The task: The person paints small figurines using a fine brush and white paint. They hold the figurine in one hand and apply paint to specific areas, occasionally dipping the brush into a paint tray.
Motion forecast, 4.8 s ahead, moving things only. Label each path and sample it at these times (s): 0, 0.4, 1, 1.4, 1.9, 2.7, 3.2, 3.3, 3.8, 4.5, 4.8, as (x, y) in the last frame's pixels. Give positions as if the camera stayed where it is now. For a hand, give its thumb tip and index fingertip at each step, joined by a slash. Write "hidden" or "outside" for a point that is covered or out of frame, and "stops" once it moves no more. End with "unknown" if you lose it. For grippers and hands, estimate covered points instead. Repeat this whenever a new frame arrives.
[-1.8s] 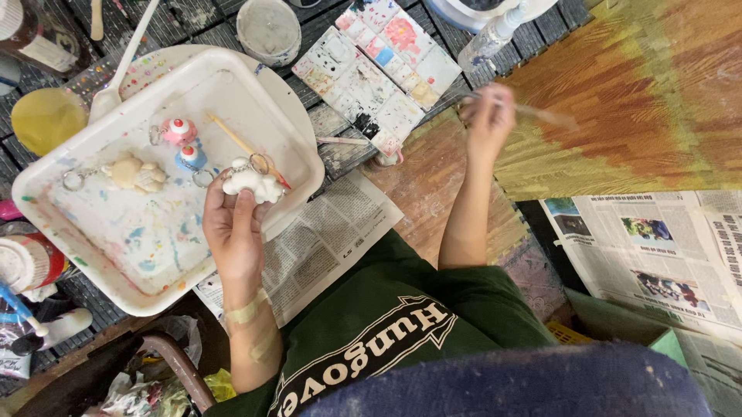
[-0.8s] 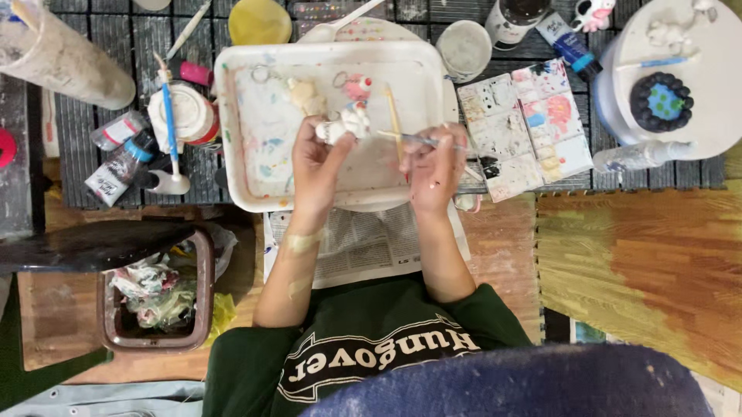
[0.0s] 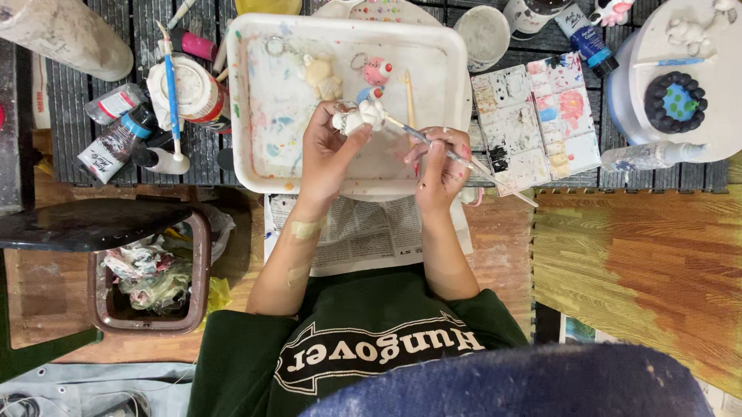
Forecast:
long thin grey paintbrush: (459, 160) (460, 164) (460, 167) (457, 165) (456, 168) (458, 174) (439, 180) (449, 180) (443, 182) (438, 182) (452, 179)
right hand: (438, 141)/(434, 136) (439, 144)/(437, 137) (438, 145)/(436, 138) (434, 146)/(435, 137) (430, 146)/(429, 139) (435, 155)/(430, 147) (419, 158)/(416, 146) (426, 155)/(422, 145) (419, 159)/(416, 147) (415, 157)/(417, 145) (431, 155)/(429, 146)

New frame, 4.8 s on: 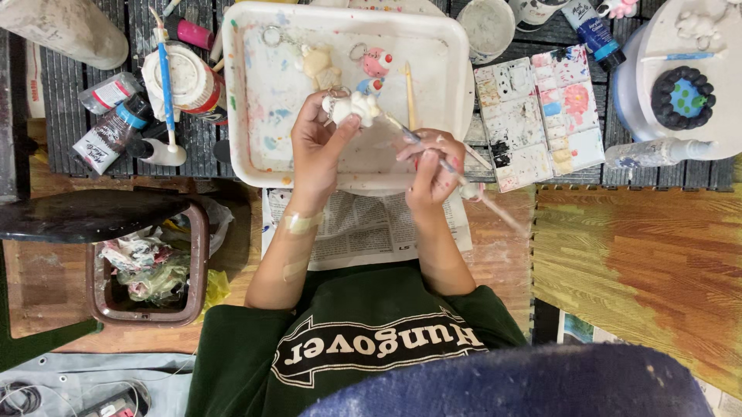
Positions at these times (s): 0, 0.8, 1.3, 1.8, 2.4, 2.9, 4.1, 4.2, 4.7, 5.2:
white bear figurine keychain: (352, 108) (365, 118) (364, 118) (360, 122) (358, 121) (359, 124) (356, 122) stops
long thin grey paintbrush: (454, 174) (459, 164) (434, 180) (447, 178) (455, 181) (457, 177) (448, 178) (443, 178) (434, 180) (446, 176)
left hand: (354, 119)/(344, 95) (368, 130)/(359, 99) (370, 131)/(354, 101) (368, 134)/(357, 112) (365, 134)/(356, 114) (361, 139)/(356, 119) (355, 139)/(347, 118) stops
right hand: (433, 149)/(431, 139) (431, 139)/(438, 132) (410, 148)/(416, 143) (421, 149)/(425, 139) (424, 152)/(424, 141) (426, 146)/(424, 138) (419, 149)/(420, 140) (414, 150)/(415, 143) (404, 150)/(403, 145) (413, 147)/(417, 137)

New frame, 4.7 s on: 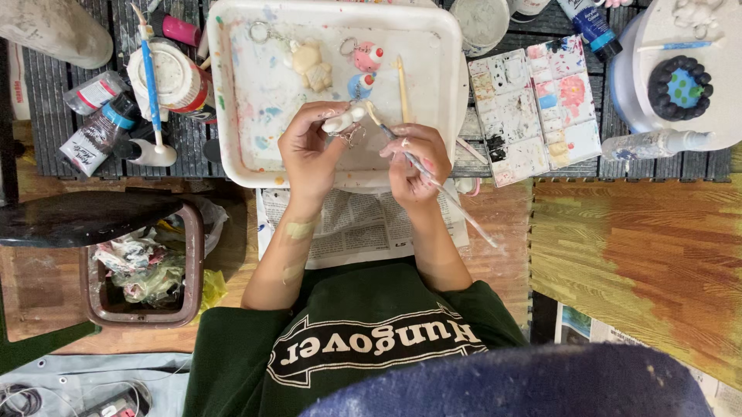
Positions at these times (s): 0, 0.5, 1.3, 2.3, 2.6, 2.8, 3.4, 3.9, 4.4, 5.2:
white bear figurine keychain: (344, 119) (346, 117) (346, 115) (344, 113) (339, 107) (335, 110) (337, 114) (338, 104) (346, 114) (346, 117)
long thin grey paintbrush: (430, 177) (442, 173) (440, 175) (440, 184) (461, 165) (446, 137) (439, 134) (452, 152) (434, 160) (444, 153)
left hand: (350, 132)/(340, 111) (350, 132)/(338, 109) (348, 131)/(337, 103) (348, 127)/(333, 98) (331, 116)/(316, 80) (321, 106)/(329, 82) (325, 111)/(333, 93) (322, 106)/(332, 90) (330, 110)/(345, 99) (336, 118)/(338, 113)
right hand: (399, 147)/(398, 142) (409, 144)/(412, 133) (408, 145)/(405, 138) (410, 157)/(407, 149) (432, 142)/(428, 138) (436, 134)/(433, 130) (420, 127)/(419, 120) (423, 135)/(422, 128) (397, 138)/(413, 129) (402, 127)/(414, 118)

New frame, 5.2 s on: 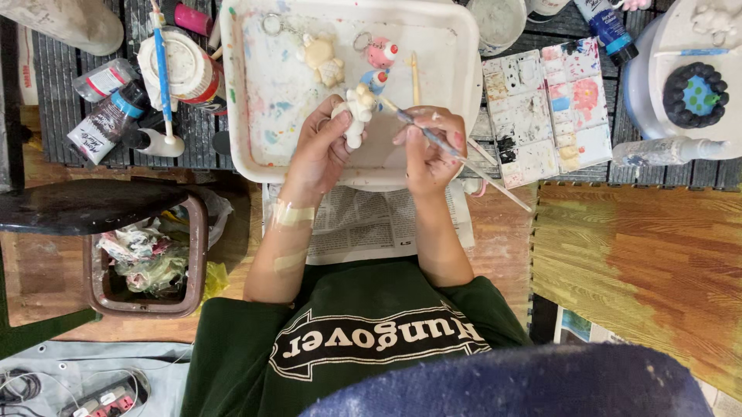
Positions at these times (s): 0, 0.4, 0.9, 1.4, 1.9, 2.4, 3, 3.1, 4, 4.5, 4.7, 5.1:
long thin grey paintbrush: (454, 153) (458, 159) (441, 155) (464, 153) (464, 169) (460, 177) (454, 173) (464, 174) (442, 171) (462, 167) (447, 169) (475, 166)
left hand: (345, 113)/(348, 109) (347, 116)/(344, 112) (349, 112)/(344, 115) (366, 124)/(351, 109) (355, 129)/(345, 139) (350, 130)/(342, 139) stops
right hand: (413, 125)/(425, 116) (414, 128)/(426, 125) (408, 128)/(420, 124) (435, 122)/(445, 116) (437, 140)/(434, 134) (417, 144)/(419, 137) (410, 141)/(403, 135) (417, 139)/(410, 133) (403, 137)/(401, 133) (411, 134)/(402, 128) (406, 132)/(401, 127) (415, 135)/(404, 132)

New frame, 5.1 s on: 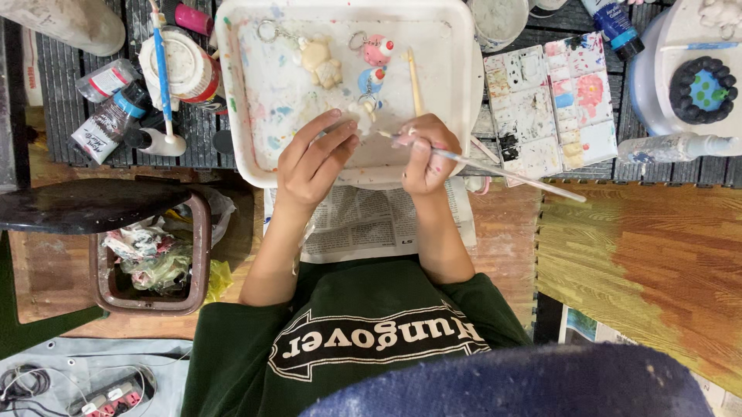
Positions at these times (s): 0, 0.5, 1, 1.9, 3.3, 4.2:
white bear figurine keychain: (358, 116) (358, 116) (359, 117) (355, 121) (357, 121) (341, 111)
long thin grey paintbrush: (480, 166) (457, 168) (480, 161) (470, 160) (596, 179) (598, 213)
left hand: (352, 133)/(346, 142) (353, 132)/(347, 141) (352, 133)/(344, 144) (348, 132)/(340, 144) (351, 132)/(340, 146) (336, 122)/(339, 137)
right hand: (418, 134)/(407, 131) (414, 140)/(402, 129) (416, 138)/(403, 133) (423, 136)/(420, 126) (555, 155)/(559, 150) (581, 187)/(586, 186)

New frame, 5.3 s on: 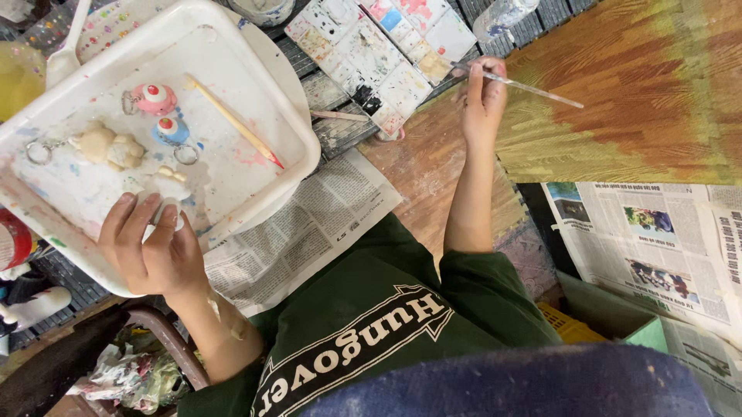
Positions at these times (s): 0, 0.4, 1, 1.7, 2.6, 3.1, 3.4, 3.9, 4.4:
long thin grey paintbrush: (516, 85) (501, 68) (335, 127) (293, 145) (301, 149) (301, 149) (306, 156) (300, 148) (291, 168)
left hand: (166, 198)/(170, 213) (175, 195)/(175, 207) (171, 199)/(163, 216) (173, 201)/(164, 218) (182, 200)/(174, 212) (182, 200)/(173, 212) (180, 200)/(169, 213) (172, 200)/(136, 190) (183, 196)/(152, 183)
right hand: (477, 64)/(475, 66) (459, 62)/(461, 65) (273, 124)/(270, 116) (243, 150)/(238, 144) (249, 152)/(240, 151) (252, 156)/(242, 150) (256, 159)/(247, 157) (257, 154)/(259, 144) (242, 167)/(238, 164)

